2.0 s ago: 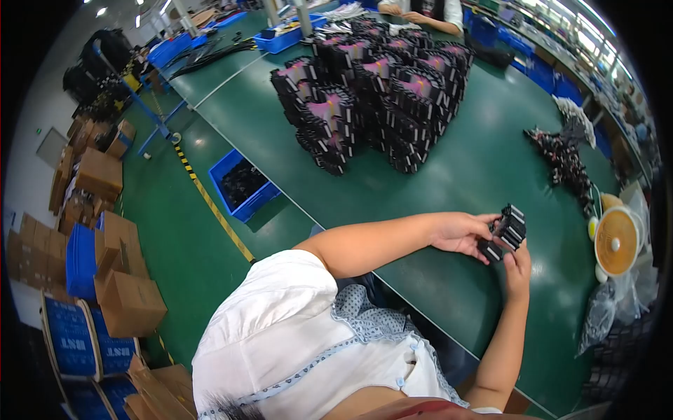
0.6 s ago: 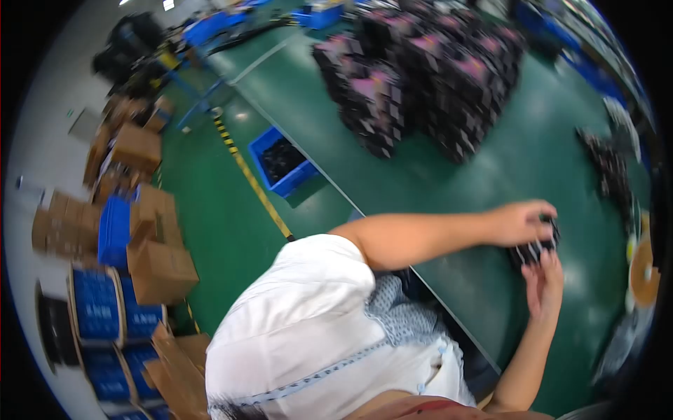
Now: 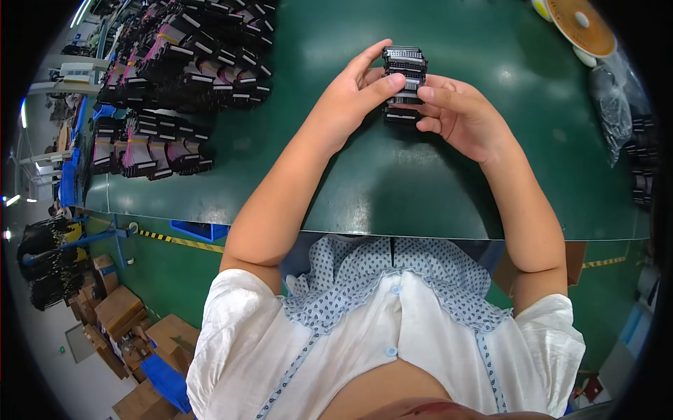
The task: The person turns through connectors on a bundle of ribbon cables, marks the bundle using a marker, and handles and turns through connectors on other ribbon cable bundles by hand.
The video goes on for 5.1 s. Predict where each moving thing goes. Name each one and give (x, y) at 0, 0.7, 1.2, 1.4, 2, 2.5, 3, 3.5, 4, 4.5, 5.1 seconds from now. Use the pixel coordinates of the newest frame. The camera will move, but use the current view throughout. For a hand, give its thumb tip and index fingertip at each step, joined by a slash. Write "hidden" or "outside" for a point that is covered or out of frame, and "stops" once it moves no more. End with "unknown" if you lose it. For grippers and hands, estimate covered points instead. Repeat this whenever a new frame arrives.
left hand: (396, 66)/(392, 49) (390, 58)/(390, 47) (395, 65)/(395, 59) (395, 68)/(388, 58) (396, 73)/(385, 44) (381, 59)/(392, 59) (402, 73)/(386, 44) (399, 75)/(391, 44) (389, 68)/(383, 45) (383, 66)/(383, 49) (380, 72)/(377, 46)
right hand: (423, 87)/(400, 84) (408, 119)/(394, 86) (414, 95)/(398, 95) (412, 97)/(401, 104) (414, 113)/(396, 89) (411, 100)/(397, 99) (421, 111)/(400, 90) (426, 81)/(407, 86) (414, 103)/(396, 78) (413, 105)/(397, 89) (415, 124)/(401, 74)

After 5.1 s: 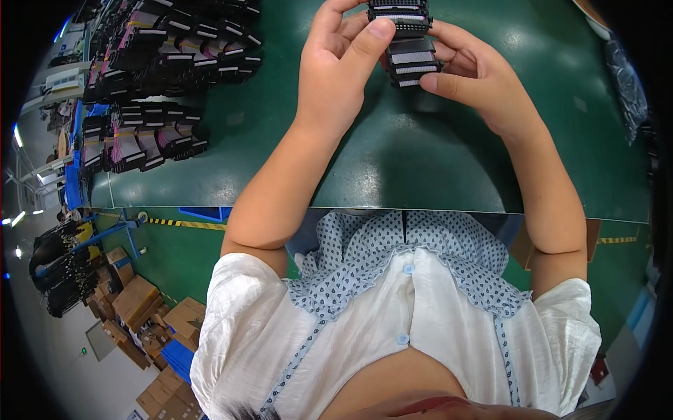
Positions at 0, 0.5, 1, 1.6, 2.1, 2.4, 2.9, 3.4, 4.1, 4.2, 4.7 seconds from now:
ribbon cable bundle with black connectors: (406, 42) (413, 39) (408, 45) (416, 42) (419, 47) (408, 47) (416, 49) (409, 49) (411, 50) (409, 51) (415, 50)
left hand: (377, 24)/outside (395, 38)/(386, 2) (371, 20)/(372, 8) (389, 40)/(384, 17) (377, 22)/(385, 12) (371, 17)/(379, 11) (382, 32)/(382, 16) (370, 15)/(379, 9) (375, 17)/(381, 9) (373, 15)/(381, 8) (379, 27)/(382, 14)
right hand: (424, 83)/(403, 28) (437, 58)/(416, 20) (420, 63)/(398, 39) (433, 70)/(409, 24) (429, 43)/(403, 38) (420, 67)/(394, 36) (424, 80)/(401, 25) (420, 64)/(401, 39) (422, 72)/(399, 36) (423, 66)/(398, 36) (429, 74)/(409, 27)

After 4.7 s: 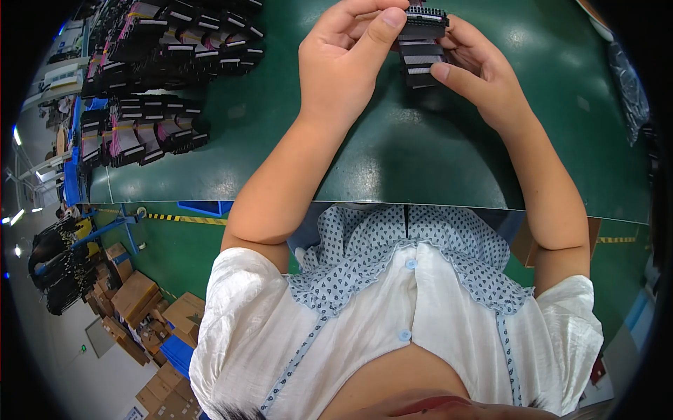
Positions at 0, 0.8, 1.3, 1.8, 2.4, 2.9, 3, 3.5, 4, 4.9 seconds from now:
ribbon cable bundle with black connectors: (423, 44) (420, 46) (430, 40) outside (460, 26) (463, 24) (463, 20) (451, 32) (449, 38) (457, 47)
left hand: (387, 19)/(389, 6) (379, 11)/(389, 3) (399, 27)/outside (409, 21)/outside (438, 49)/(416, 1) (441, 53)/outside (434, 44)/outside (436, 51)/outside (434, 51)/(417, 9) (444, 43)/(421, 5)
right hand: (436, 68)/(416, 21) (437, 67)/(411, 31) (432, 72)/(432, 6) (480, 9)/outside (456, 23)/outside (466, 14)/outside (472, 9)/outside (452, 23)/outside (458, 19)/outside (478, 23)/(456, 5)

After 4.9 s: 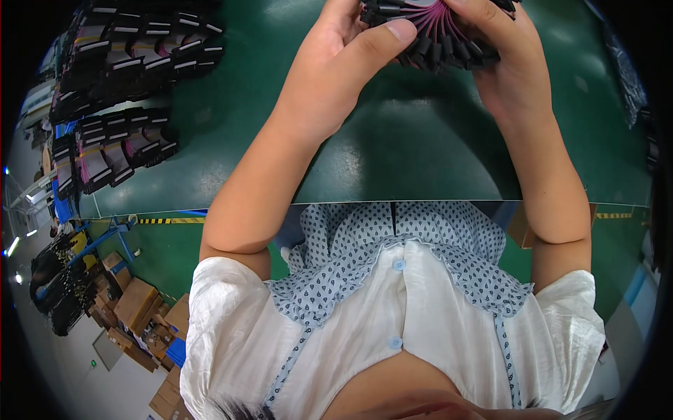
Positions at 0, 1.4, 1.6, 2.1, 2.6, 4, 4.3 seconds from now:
ribbon cable bundle with black connectors: (439, 21) (434, 27) (428, 29) (405, 28) (395, 41) (411, 46) (411, 46)
stack of ribbon cable bundles: (140, 58) (140, 58) (140, 58) (140, 58) (140, 58) (140, 58) (127, 50)
left hand: (420, 16)/outside (414, 29)/outside (421, 41)/outside (410, 53)/outside (368, 15)/(361, 10) (192, 17)/(199, 6) (137, 98)/(97, 123)
right hand: outside outside outside outside (397, 20)/(404, 8) outside (204, 59)/(208, 28)

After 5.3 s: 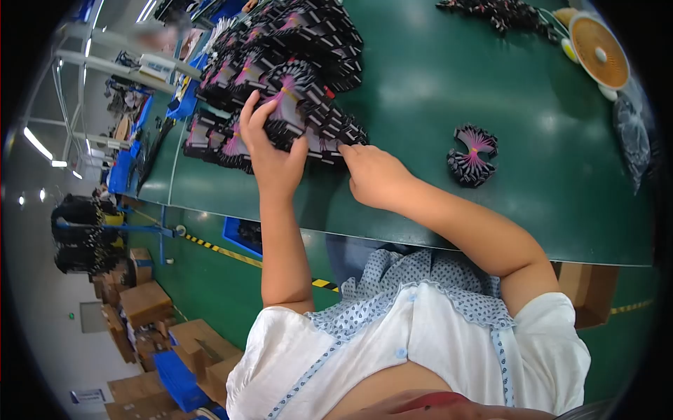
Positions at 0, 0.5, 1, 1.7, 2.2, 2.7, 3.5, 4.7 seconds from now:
red marker: hidden hidden (367, 120) (375, 87) (456, 94) (488, 117) (560, 172) (501, 151)
red marker cap: hidden hidden hidden (400, 115) (442, 136) (453, 145) (454, 210) (474, 210)
stack of ribbon cable bundles: (312, 118) (314, 114) (310, 115) (311, 115) (340, 114) stops
left hand: (298, 133)/(273, 100) (298, 131)/(271, 100) (299, 126)/(264, 96) (340, 159)/(341, 166) (371, 138)/(373, 132) (414, 117)/(406, 102) (457, 215)/(452, 215) (469, 216)/(458, 207)
right hand: (353, 173)/(347, 154) (325, 87)/(297, 64) (323, 87)/(314, 82) (388, 108)/(396, 104) (443, 115)/(442, 101) (470, 121)/(468, 116) (549, 162)/(541, 158) (488, 153)/(489, 147)

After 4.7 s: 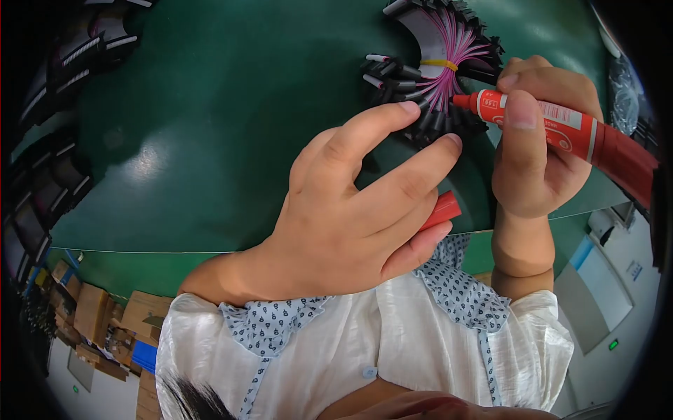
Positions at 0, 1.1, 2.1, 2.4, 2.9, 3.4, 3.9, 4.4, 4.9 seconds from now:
red marker: (563, 128) (559, 135) (559, 129) (591, 167) (578, 114) (566, 112) stops
left hand: (426, 219)/(401, 195) (426, 219)/(403, 195) (424, 220)/(401, 195) (427, 220)/(414, 188) (429, 210)/(424, 180) (421, 209)/(419, 182) stops
right hand: (518, 102)/(523, 87) (523, 108)/(526, 92) (531, 104)/(529, 88) (609, 170)/(594, 111) (539, 86)/(549, 73) (507, 82)/(537, 73) (513, 79)/(539, 70) (510, 87)/(535, 79) (510, 82)/(534, 75)

